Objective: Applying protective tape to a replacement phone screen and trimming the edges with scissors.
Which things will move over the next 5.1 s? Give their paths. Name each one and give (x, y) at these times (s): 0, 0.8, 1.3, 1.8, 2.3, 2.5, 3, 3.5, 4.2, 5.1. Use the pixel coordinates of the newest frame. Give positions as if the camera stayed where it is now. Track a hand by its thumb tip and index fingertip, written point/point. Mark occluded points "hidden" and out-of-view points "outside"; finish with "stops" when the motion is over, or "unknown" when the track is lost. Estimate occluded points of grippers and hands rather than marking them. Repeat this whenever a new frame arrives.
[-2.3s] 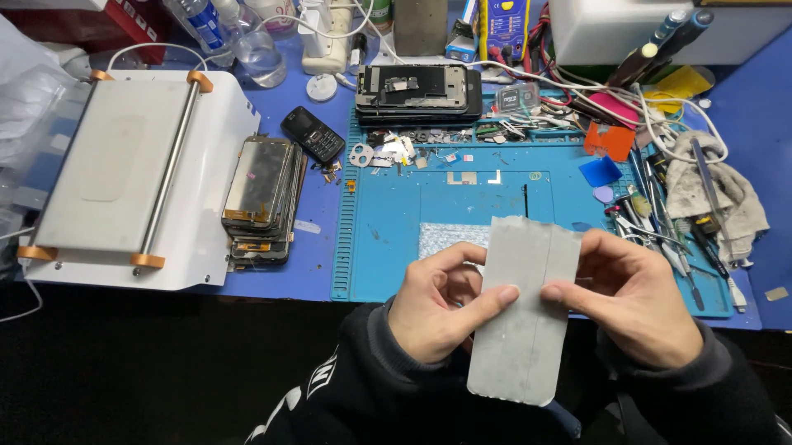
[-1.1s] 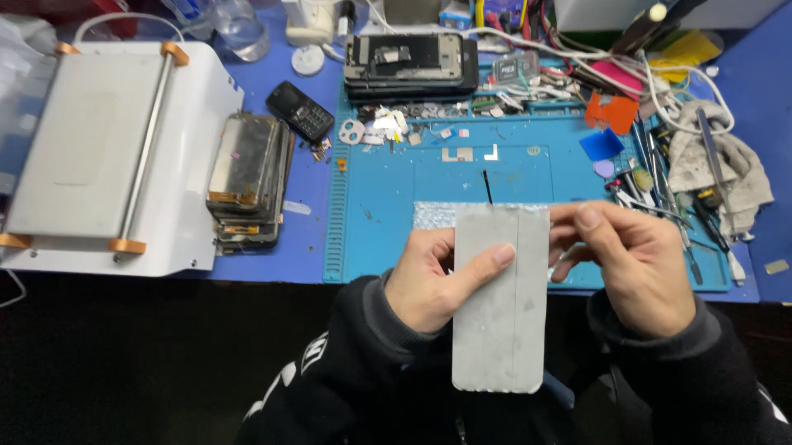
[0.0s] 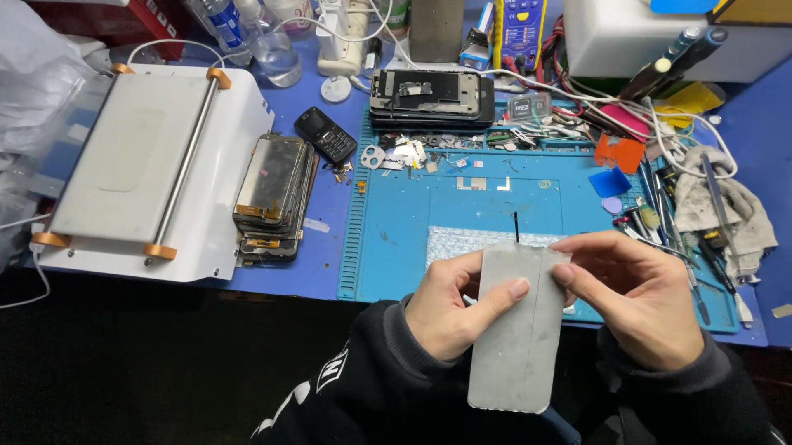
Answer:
phone screen covered in grey tape: (517, 329) (517, 333) (518, 334) (511, 338) (509, 341) (507, 342) (483, 332) (489, 321) (488, 326) (500, 336)
small metal scissors: (655, 251) (655, 251) (655, 251) (655, 251) (655, 251) (655, 251) (655, 251) (655, 251) (651, 269) (603, 262)
left hand: (519, 288)/(531, 270) (511, 288)/(525, 220) (521, 298)/(532, 252) (521, 294)/(529, 253) (518, 293)/(523, 259) (516, 292)/(523, 260) (488, 288)/(490, 256) (490, 272)/(493, 228) (495, 284)/(499, 245) (511, 290)/(518, 248)
right hand: (563, 273)/(557, 249) (563, 275)/(556, 258) (559, 279)/(550, 263) (552, 281)/(542, 259) (552, 282)/(544, 259) (551, 281)/(544, 259) (700, 246)/(713, 220) (639, 289)/(639, 265) (677, 267)/(675, 251) (631, 277)/(622, 260)

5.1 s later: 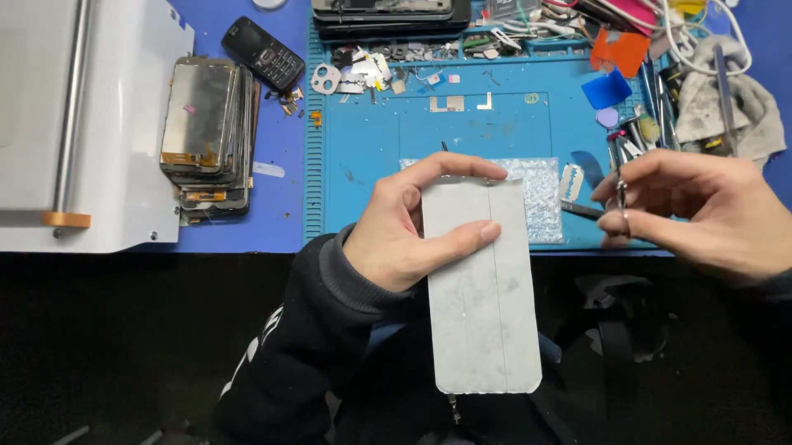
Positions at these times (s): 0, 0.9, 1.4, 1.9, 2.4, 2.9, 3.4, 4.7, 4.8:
phone screen covered in grey tape: (480, 286) (496, 286) (496, 290) (489, 289) (493, 302) (494, 299) (497, 312) (497, 302) (497, 302)
small metal scissors: (621, 200) (569, 207) (564, 212) (575, 217) (609, 233) (620, 247) (616, 254) (592, 228) (592, 227)
left hand: (493, 232)/(501, 180) (515, 255)/(521, 202) (516, 258)/(524, 201) (513, 260)/(520, 204) (518, 266)/(527, 212) (518, 265)/(526, 211) (523, 275)/(532, 222) (522, 268)/(528, 214) (522, 268)/(529, 211)
right hand: (625, 203)/(616, 183) (577, 263)/(574, 207) (581, 259)/(576, 208) (601, 253)/(576, 205) (601, 252)/(574, 207) (609, 273)/(575, 210) (589, 272)/(556, 209) (591, 273)/(559, 207) (593, 270)/(564, 205)

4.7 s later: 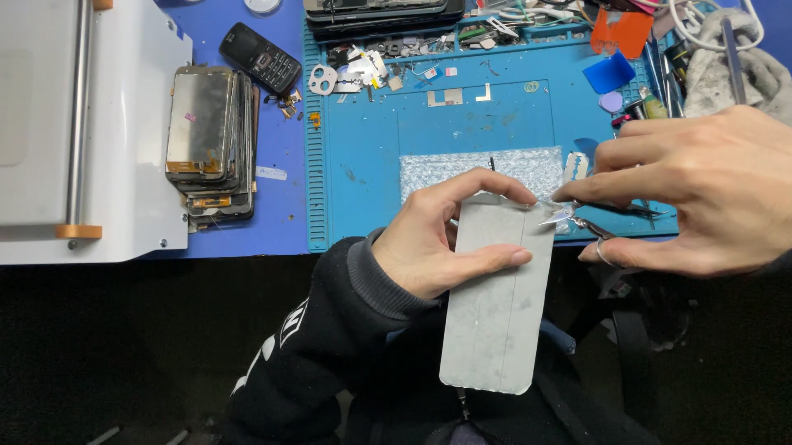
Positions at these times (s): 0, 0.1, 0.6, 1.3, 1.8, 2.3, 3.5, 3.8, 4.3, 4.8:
small metal scissors: (575, 216) (576, 215) (576, 218) (567, 216) (569, 213) (561, 213) stops
left hand: (522, 258)/(528, 203) (522, 259)/(529, 199) (526, 258)/(540, 208) (527, 258)/(538, 206) (524, 256)/(535, 205) (525, 261)/(538, 207) (531, 260)/(545, 201) (524, 256)/(533, 182) (530, 261)/(533, 199) (527, 260)/(529, 171)
right hand: (598, 260)/(564, 193) (600, 257)/(569, 192) (598, 262)/(563, 196) (596, 256)/(561, 194) (596, 251)/(558, 202) (583, 255)/(550, 195) (582, 242)/(544, 195) (585, 239)/(541, 191) (589, 243)/(544, 189) (595, 239)/(553, 194)

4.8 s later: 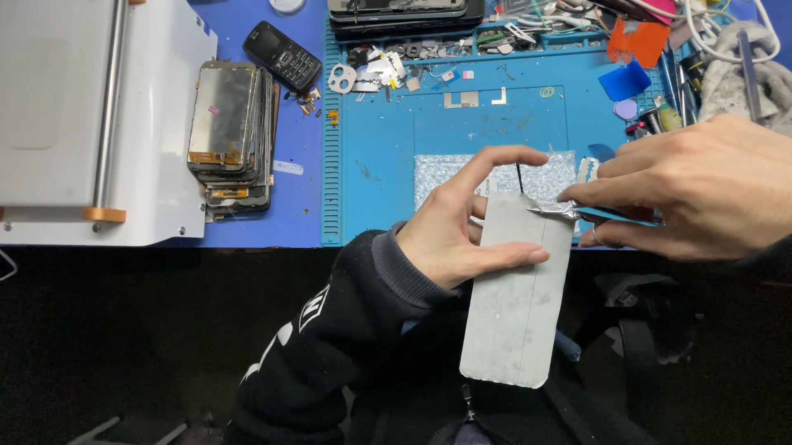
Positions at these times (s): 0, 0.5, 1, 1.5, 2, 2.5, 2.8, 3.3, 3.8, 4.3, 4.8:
phone screen covered in grey tape: (516, 290) (517, 290) (517, 293) (518, 292) (517, 294) (518, 297) (524, 299) (525, 302) (523, 307) (519, 307) (516, 311)
left hand: (539, 259)/(543, 173) (536, 258)/(517, 191) (536, 260)/(514, 197) (537, 259)/(520, 201) (538, 260)/(519, 200) (537, 266)/(524, 196) (544, 262)/(533, 200) (544, 264)/(531, 204) (549, 270)/(545, 211) stops
right hand: (604, 243)/(564, 199) (592, 242)/(557, 188) (596, 237)/(553, 186) (591, 242)/(562, 181) (593, 241)/(554, 184) (589, 239)/(542, 184) (591, 236)/(545, 182) (600, 241)/(550, 197) (608, 251)/(558, 200) (601, 259)/(559, 202) (606, 255)/(571, 203)

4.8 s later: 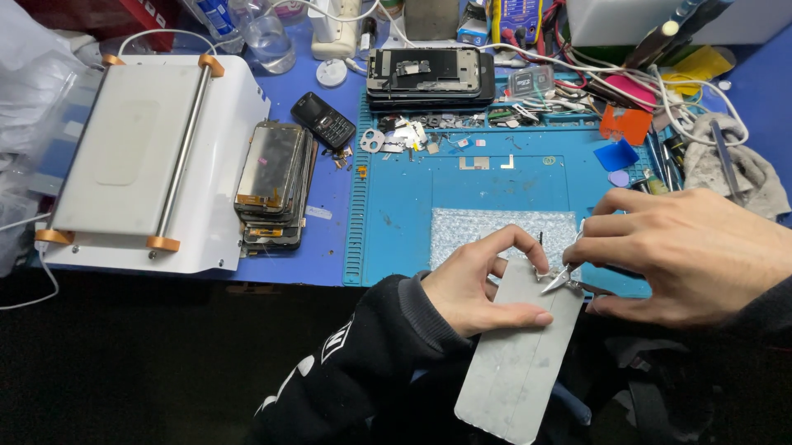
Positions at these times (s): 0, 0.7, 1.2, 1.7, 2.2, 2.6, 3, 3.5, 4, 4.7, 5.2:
phone screen covered in grey tape: (520, 354) (513, 338) (515, 341) (516, 346) (518, 346) (519, 348) (520, 345) (526, 343) (527, 345) (530, 358) (531, 357)
small metal scissors: (569, 278) (591, 268) (572, 277) (565, 274) (571, 266) (570, 266) (569, 262) (567, 270) (562, 273) (566, 279) (572, 277)
left hand: (545, 320)/(543, 268) (533, 306)/(530, 242) (536, 310)/(533, 258) (539, 313)/(535, 261) (540, 311)/(534, 264) (540, 317)/(535, 269) (540, 313)/(535, 265) (546, 315)/(538, 264) (546, 316)/(537, 263) (552, 325)/(544, 269) (549, 324)/(540, 267)
right hand: (602, 307)/(569, 259) (629, 300)/(590, 249) (599, 308)/(573, 266) (588, 309)/(559, 265) (604, 298)/(566, 251) (595, 299)/(556, 249) (599, 296)/(557, 245) (604, 297)/(567, 247) (603, 303)/(558, 253) (607, 304)/(571, 265) (615, 301)/(578, 262)

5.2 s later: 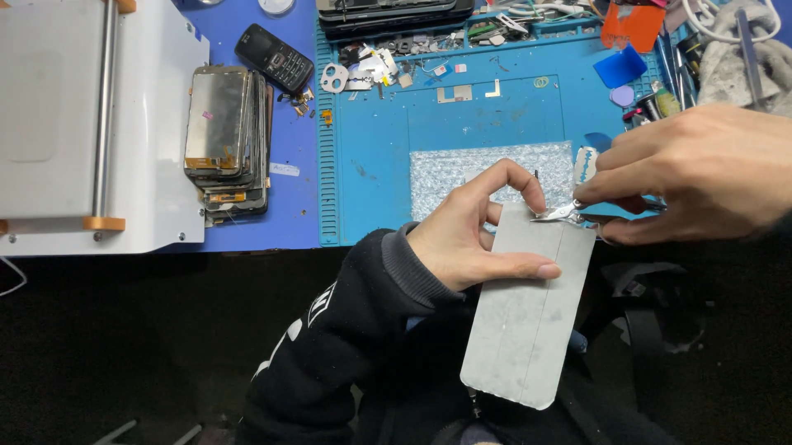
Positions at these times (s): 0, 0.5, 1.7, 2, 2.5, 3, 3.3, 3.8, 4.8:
phone screen covered in grey tape: (528, 308) (526, 310) (520, 316) (519, 289) (523, 290) (524, 294) (530, 288) (530, 285) (525, 283)
small metal scissors: (573, 213) (576, 219) (600, 163) (591, 197) (575, 210) (574, 204) (571, 202) (570, 199) (571, 210)
left hand: (549, 272)/(537, 206) (550, 271)/(539, 208) (547, 283)/(543, 190) (535, 245)/(513, 159) (542, 249)/(520, 163) (545, 252)/(527, 165) (531, 221)/(524, 153) (526, 206)/(525, 140) (532, 213)/(535, 140)
right hand: (620, 236)/(579, 195) (619, 247)/(575, 198) (638, 188)/(603, 136) (631, 222)/(598, 179) (601, 249)/(580, 195) (608, 228)/(579, 183) (610, 226)/(575, 185) (610, 227)/(571, 177) (614, 242)/(588, 189)

